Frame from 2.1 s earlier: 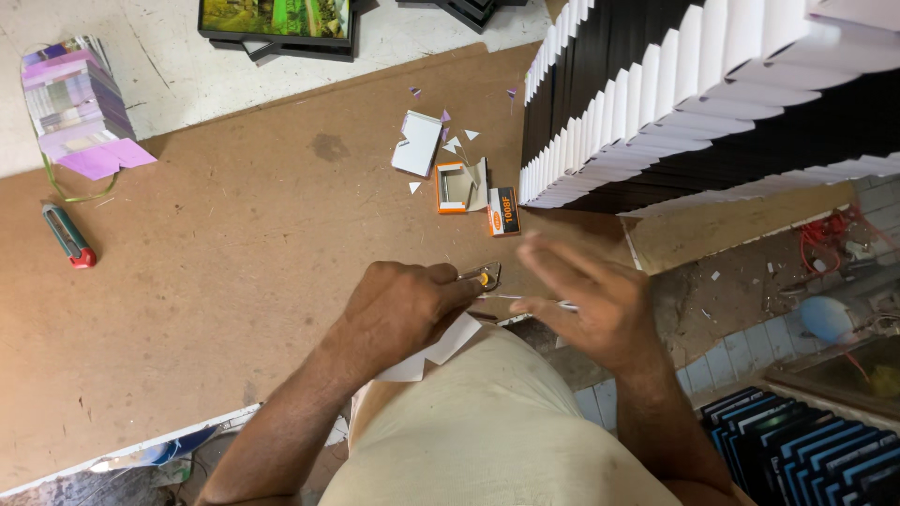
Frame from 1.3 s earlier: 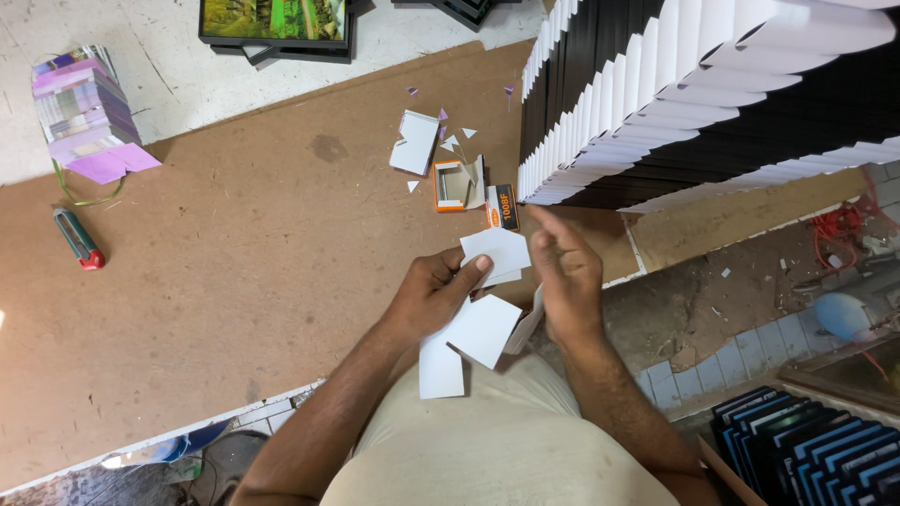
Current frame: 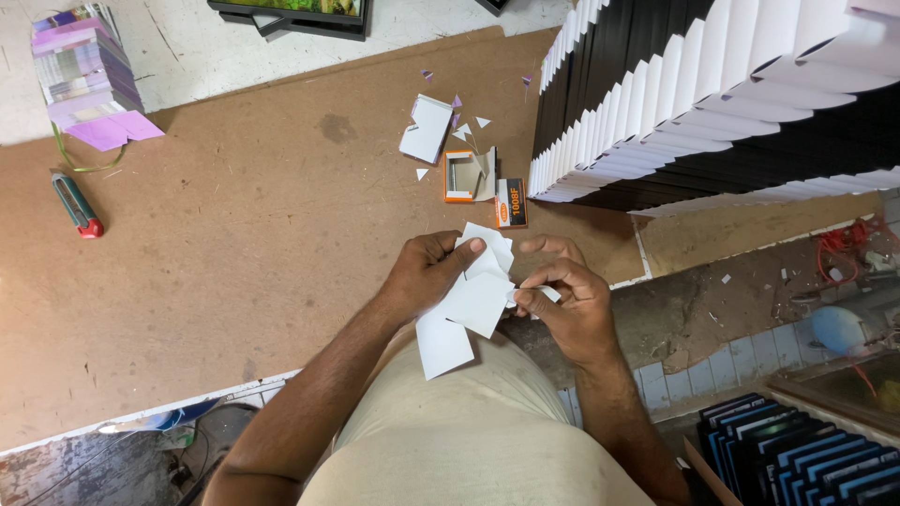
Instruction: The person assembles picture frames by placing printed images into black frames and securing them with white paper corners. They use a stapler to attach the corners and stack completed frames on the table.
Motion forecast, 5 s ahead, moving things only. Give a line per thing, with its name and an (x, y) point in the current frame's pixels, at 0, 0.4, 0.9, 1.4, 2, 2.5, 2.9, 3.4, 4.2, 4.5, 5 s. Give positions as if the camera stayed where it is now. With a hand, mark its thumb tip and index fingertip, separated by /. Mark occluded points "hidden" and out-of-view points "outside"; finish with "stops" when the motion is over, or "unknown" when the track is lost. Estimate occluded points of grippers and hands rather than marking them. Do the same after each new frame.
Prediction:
black picture frame with green landscape print: (288, 7) (288, 7) (288, 7) (288, 7) outside outside (227, 311) (268, 362) (294, 339) (272, 342) (249, 281)
notched white paper corner: (458, 320) (460, 302) (437, 259) (441, 246) (445, 234) (464, 216) (446, 226) (386, 292) (365, 309) (356, 330) (354, 270)
notched white and purple paper corner: (532, 294) (548, 264) (472, 185) (408, 119) (424, 124) stops
left hand: (481, 246)/(480, 268) (469, 228)/(460, 251) (417, 222)/(398, 205) (236, 154)/(239, 157) (244, 3)/(250, 15) (145, 40)/(126, 17) (206, 291)/(196, 262) (342, 349)/(306, 295) (343, 328)/(322, 315) (352, 350)/(323, 306) (358, 296)/(342, 277)
right hand: (520, 299)/(528, 291) (554, 268)/(562, 264) (462, 259)/(458, 254) (405, 136)/(403, 123) (451, 257)/(456, 254) (483, 237)/(489, 231) (474, 241)/(480, 230) (410, 300)/(421, 283) (383, 325)/(388, 297) (354, 305)/(362, 318) (444, 278)/(452, 247)

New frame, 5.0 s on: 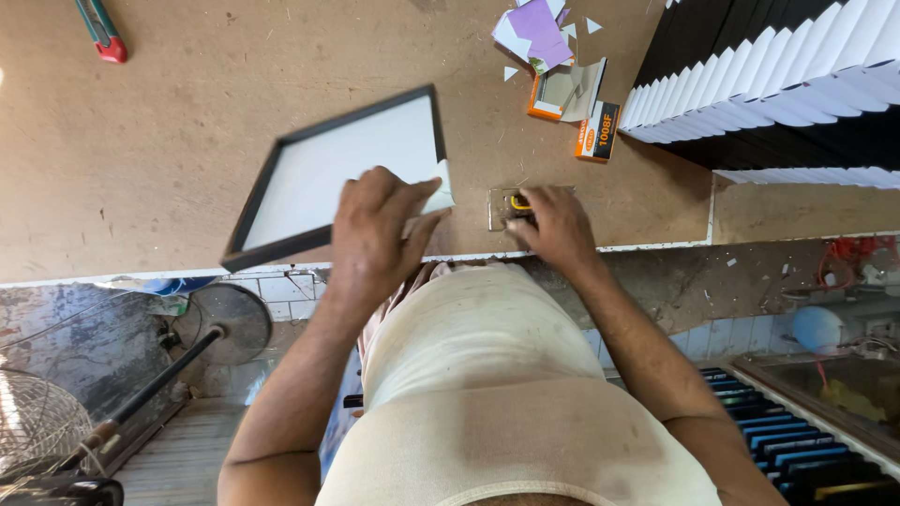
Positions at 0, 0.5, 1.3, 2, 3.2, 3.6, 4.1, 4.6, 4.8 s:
black picture frame with green landscape print: (337, 176) (346, 168) (352, 169) (320, 199) (318, 221) (316, 227) (326, 210) (308, 150) (318, 146)
yellow and metal staple gun: (520, 207) (512, 212) (515, 200) (510, 226) (510, 226) (510, 226) (510, 226) (507, 222) (494, 218)
notched white paper corner: (439, 190) (457, 185) (462, 197) (467, 148) hidden hidden hidden (357, 61) (366, 59)
notched white and purple paper corner: (540, 31) (540, 31) (540, 31) (550, 50) (427, 183) (416, 207) (380, 202) (419, 194) (430, 191)
left hand: (436, 220)/(424, 195) (466, 211)/(456, 198) (425, 250)/(405, 222) (308, 256)/(292, 246) (391, 201)/(341, 181) (388, 240)/(359, 222) (371, 221)/(373, 181) (422, 212)/(416, 202) (430, 210)/(423, 197)
right hand: (511, 219)/(527, 188) (502, 218)/(528, 212) (506, 205)/(534, 197) (561, 46)/(573, 50) (462, 190)/(477, 175) (430, 196)/(437, 197) (440, 166)/(446, 185) (505, 250)/(514, 225) (483, 227)/(507, 225)

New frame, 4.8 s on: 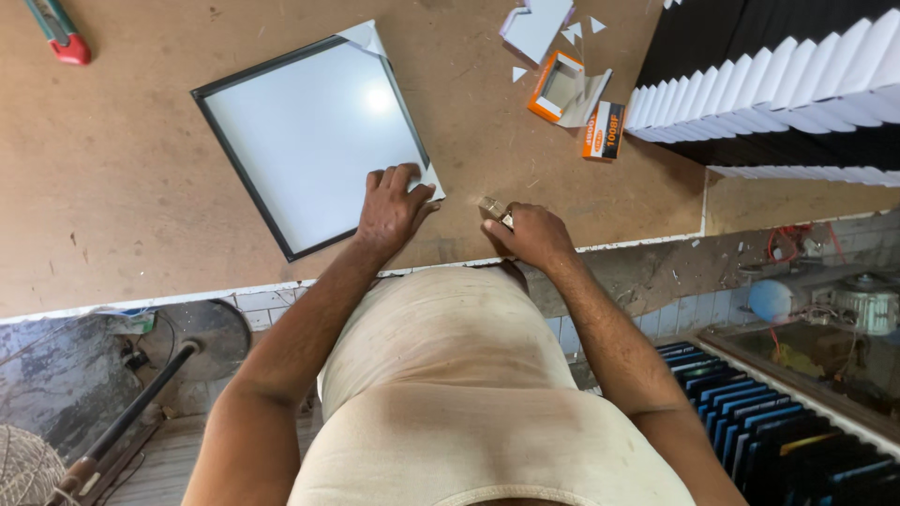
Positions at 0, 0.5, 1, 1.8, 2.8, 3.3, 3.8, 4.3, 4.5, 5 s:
black picture frame with green landscape print: (316, 139) (315, 141) (325, 143) (304, 173) (323, 244) (316, 254) (335, 253) (352, 259) (352, 258) (352, 267)
yellow and metal staple gun: (499, 214) (462, 208) (502, 211) (515, 216) stops
notched white paper corner: (364, 37) (367, 33) (371, 34) (309, 102) hidden hidden hidden hidden hidden hidden
notched white and purple paper corner: (433, 186) (433, 187) (437, 186) (426, 68) (493, 243) (491, 248) (499, 272) hidden hidden hidden
notched white paper corner: hidden hidden hidden (549, 15) (503, 95) (510, 97) (546, 139) (437, 197) (432, 189) (468, 249)
left hand: (434, 206)/(426, 192) (437, 212)/(427, 199) (339, 261)/(309, 247) (245, 256)/(226, 245) (365, 257)/(336, 198) (359, 261)/(324, 203) (433, 232)/(404, 160) (432, 218)/(367, 184) (431, 230)/(395, 205) (464, 281)/(450, 227)
right hand: (488, 224)/(512, 221) (445, 218)/(471, 214) (501, 166)/(526, 166) (568, 14)/outside (516, 104)/(540, 100) (536, 100)/(550, 94) (561, 187)/(574, 164) (480, 207)/(492, 186) (482, 208)/(493, 190) (495, 202)/(484, 227)

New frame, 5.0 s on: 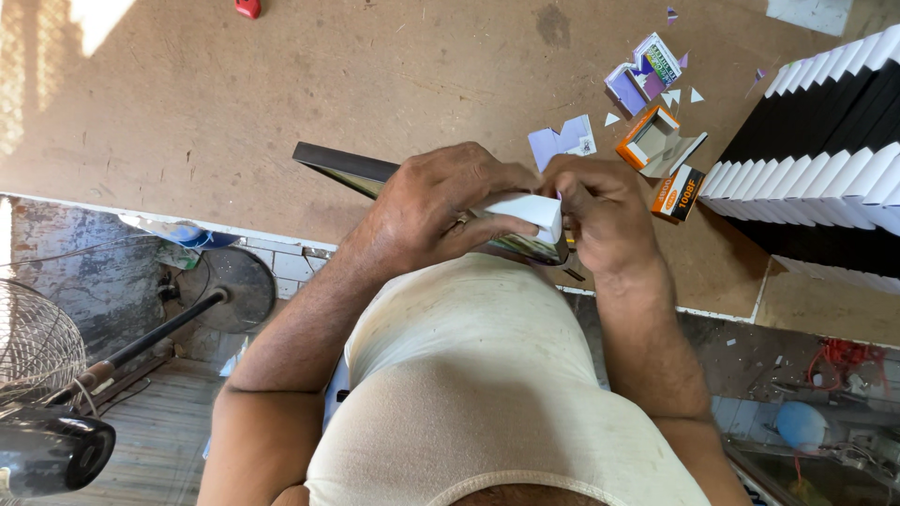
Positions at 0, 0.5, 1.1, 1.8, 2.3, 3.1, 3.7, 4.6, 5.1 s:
black picture frame with green landscape print: (429, 204) (380, 163) (425, 148) (419, 150) (409, 164) (462, 128) (536, 168) (512, 216) (516, 221)
yellow and metal staple gun: (568, 253) (568, 253) (554, 247) (525, 230) (596, 236) (596, 236) hidden hidden hidden
notched white paper corner: hidden hidden (343, 87) (340, 86) (328, 108) (389, 261) (409, 253) (623, 290) hidden
notched white and purple paper corner: hidden hidden (486, 66) (484, 67) (468, 86) (609, 220) (623, 289) hidden hidden
notched white paper corner: (529, 215) (513, 156) (510, 205) (506, 208) (490, 225) outside (789, 106) (376, 150) (379, 156)
notched white and lilac paper corner: (561, 142) (561, 142) (561, 142) (561, 142) (573, 125) (641, 199) (744, 258) (684, 244) (700, 236)
left hand: (522, 233)/(524, 181) (505, 185)/(501, 145) (507, 227)/(503, 214) (506, 228)/(500, 212) (361, 270)/(361, 245) (276, 55)/(260, 33) (374, 42)/(356, 18) (563, 230)/(570, 146) (551, 222)/(551, 191)
right hand: (563, 183)/(544, 212) (586, 186)/(595, 194) (548, 270)/(569, 258) (506, 234)/(535, 245) (548, 179)/(577, 157) (633, 211)/(641, 204) (759, 279)/(748, 268) (632, 235)/(669, 223) (595, 244)/(621, 231)

